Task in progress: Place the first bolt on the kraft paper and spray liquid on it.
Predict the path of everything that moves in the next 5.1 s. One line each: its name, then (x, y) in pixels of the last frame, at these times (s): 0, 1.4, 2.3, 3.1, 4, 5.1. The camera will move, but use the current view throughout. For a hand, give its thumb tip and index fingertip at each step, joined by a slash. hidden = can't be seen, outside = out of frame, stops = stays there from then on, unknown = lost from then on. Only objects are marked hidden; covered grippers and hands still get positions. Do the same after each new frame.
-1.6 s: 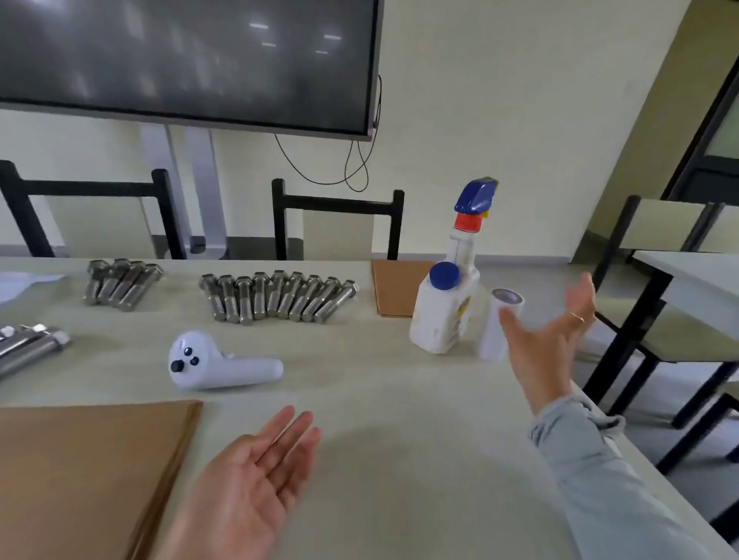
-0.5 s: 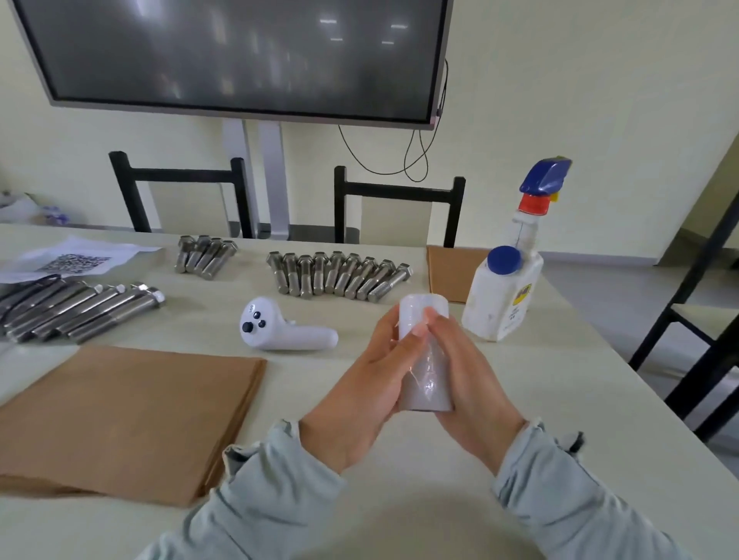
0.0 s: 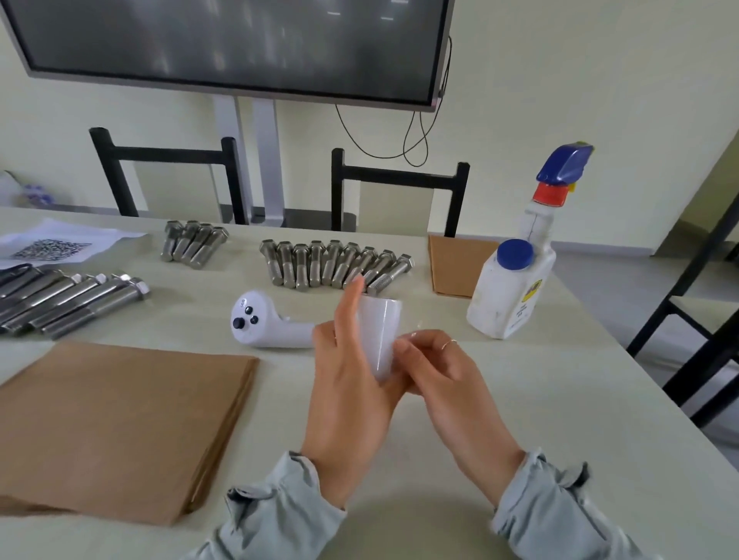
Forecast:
white roll of plastic wrap: (376, 337) (346, 409) (303, 421) (284, 407) (271, 401) (265, 480)
sheet of kraft paper: (115, 425) (115, 425) (115, 425) (115, 425) (115, 425) (302, 385)
left hand: (420, 359)/(369, 275) (378, 378)/(336, 315) (286, 387)/(352, 373) (300, 408)/(293, 357) (307, 442)/(306, 397) unknown
right hand: (392, 343)/(396, 341) (479, 333)/(476, 351) (518, 332)/(512, 349) (533, 388)/(531, 367) (538, 394)/(524, 397) (536, 364)/(530, 335)

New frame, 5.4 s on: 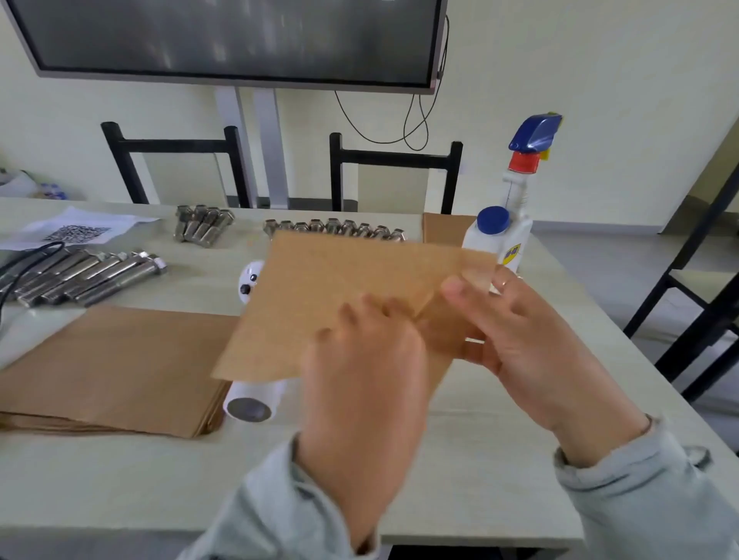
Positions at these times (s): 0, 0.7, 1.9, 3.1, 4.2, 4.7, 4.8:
sheet of kraft paper: (352, 294) (418, 376) (410, 384) stops
steel hex bolt: (395, 236) (395, 236) hidden (417, 370) (407, 371) stops
left hand: (307, 325)/(301, 326) (376, 483)/(347, 422) (397, 231)/(397, 212) (406, 377)/(410, 359) (359, 333)/(372, 329) stops
right hand: (438, 279)/(437, 267) (477, 339)/(488, 308) (471, 301)/(463, 271) (502, 183)/(539, 146) unknown

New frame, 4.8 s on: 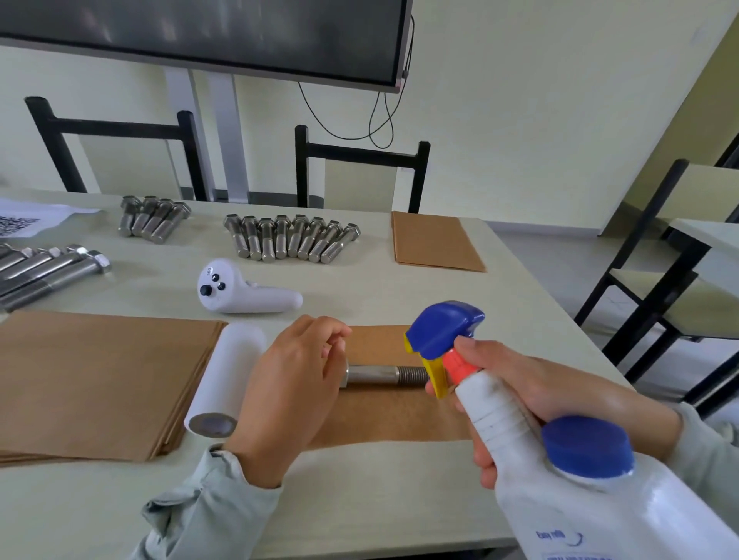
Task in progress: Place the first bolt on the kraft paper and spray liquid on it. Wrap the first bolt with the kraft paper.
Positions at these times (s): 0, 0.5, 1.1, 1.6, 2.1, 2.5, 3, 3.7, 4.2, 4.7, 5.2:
sheet of kraft paper: (381, 393) (381, 393) (381, 393) (381, 393) (386, 358) (366, 356) (375, 354) stops
white spray bottle with blue nozzle: hidden (564, 307) (521, 248) stops
left hand: (339, 336)/(351, 332) (364, 449)/(363, 375) (365, 432)/(354, 389) (347, 458)/(348, 419) (354, 388)/(333, 395) (379, 400)/(385, 403) (373, 388)/(368, 385) (369, 383)/(367, 384) (376, 371)/(368, 385) (367, 388)/(369, 391) (360, 404)/(364, 403)

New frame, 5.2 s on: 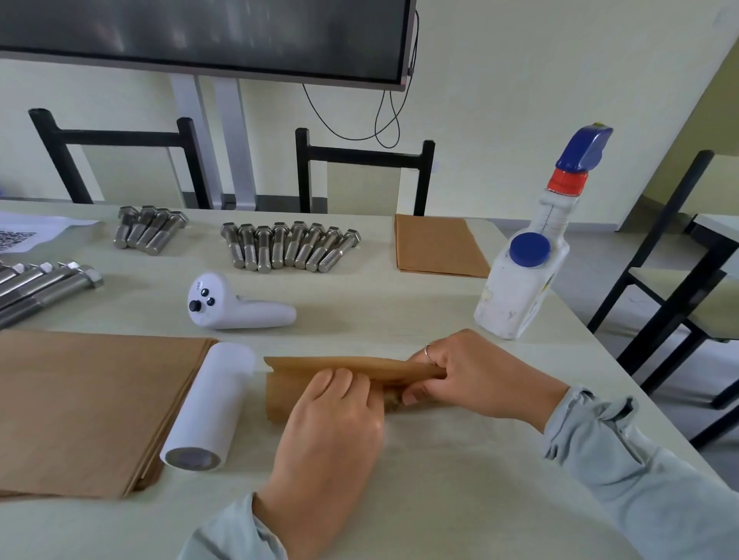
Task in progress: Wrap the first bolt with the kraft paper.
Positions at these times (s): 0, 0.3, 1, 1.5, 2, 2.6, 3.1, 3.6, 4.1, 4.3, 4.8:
sheet of kraft paper: (369, 379) (382, 384) (392, 406) (391, 410) (380, 383) (390, 379) (387, 355) (392, 381) (383, 382) (384, 390) (393, 390)
left hand: (355, 428)/(358, 429) (335, 412)/(360, 335) (403, 400)/(361, 409) (387, 394)/(395, 370) (375, 377)/(379, 362) (368, 375)/(374, 361) (356, 364)/(361, 352) (370, 381)/(375, 364) (373, 391)/(372, 386) (377, 415)/(366, 392) (364, 408)/(357, 401)
right hand: (397, 398)/(402, 398) (396, 396)/(409, 402) (460, 420)/(420, 450) (428, 375)/(414, 379) (389, 388)/(376, 364) (507, 422)/(484, 391) (520, 444)/(487, 425) (558, 416)/(527, 399) (398, 379)/(381, 355) (411, 378)/(399, 370) (450, 383)/(442, 383)

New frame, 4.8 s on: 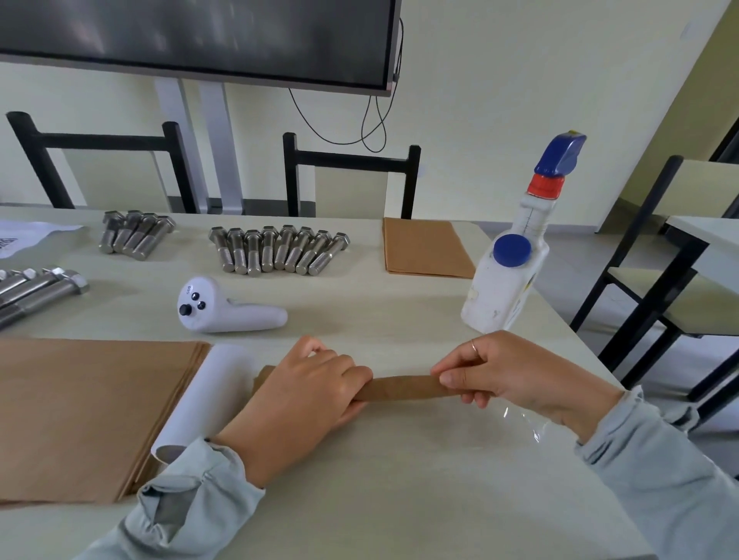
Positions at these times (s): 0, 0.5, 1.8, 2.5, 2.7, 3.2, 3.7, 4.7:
sheet of kraft paper: (383, 388) (387, 395) (342, 398) (350, 397) (351, 397) (362, 396) stops
left hand: (355, 407)/(349, 400) (366, 431)/(367, 405) (295, 388)/(308, 374) (302, 396)/(324, 380) (298, 412)/(328, 380) (314, 394)/(325, 390) (274, 431)/(286, 415) (317, 380)/(319, 379)
right hand: (438, 380)/(430, 380) (420, 388)/(414, 371) (405, 383)/(403, 392) (404, 391)/(400, 388) (404, 393)/(399, 386) (405, 392)/(400, 390) (407, 398)/(403, 398) (407, 399)/(405, 399)

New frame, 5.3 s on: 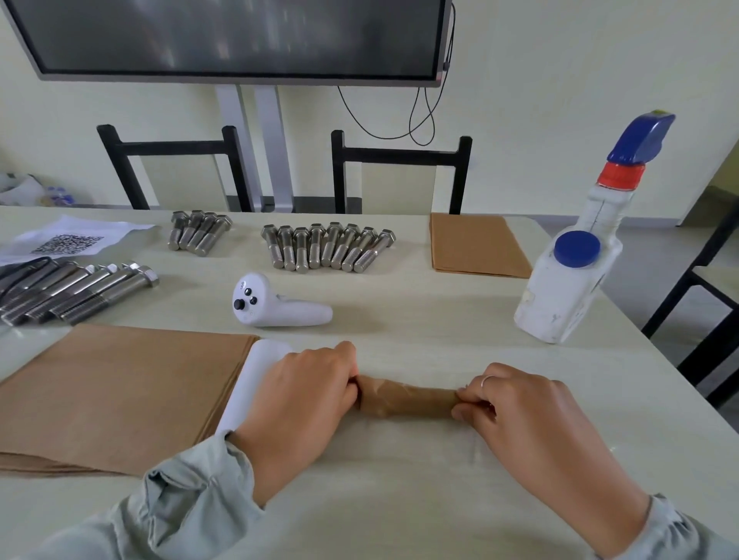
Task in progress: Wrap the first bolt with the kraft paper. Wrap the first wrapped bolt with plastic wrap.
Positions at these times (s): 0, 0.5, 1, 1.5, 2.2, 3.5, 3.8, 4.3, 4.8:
sheet of kraft paper: (406, 400) (407, 400) (408, 400) (406, 400) (408, 401) (447, 401) (442, 402) stops
left hand: (359, 359)/(355, 363) (357, 367)/(357, 376) (367, 376)/(371, 376) (350, 385)/(371, 374) (356, 393)/(369, 387) (397, 396)/(489, 378) (367, 419)/(440, 417) (376, 392)/(416, 413) (358, 441)/(419, 411)
right hand: (449, 397)/(447, 393) (447, 396)/(443, 389) (447, 392)/(444, 388) (447, 398)/(449, 399) (447, 400)/(445, 393) (557, 377)/(548, 387) (458, 346)/(459, 363) (453, 377)/(406, 363) (494, 412)/(468, 381)

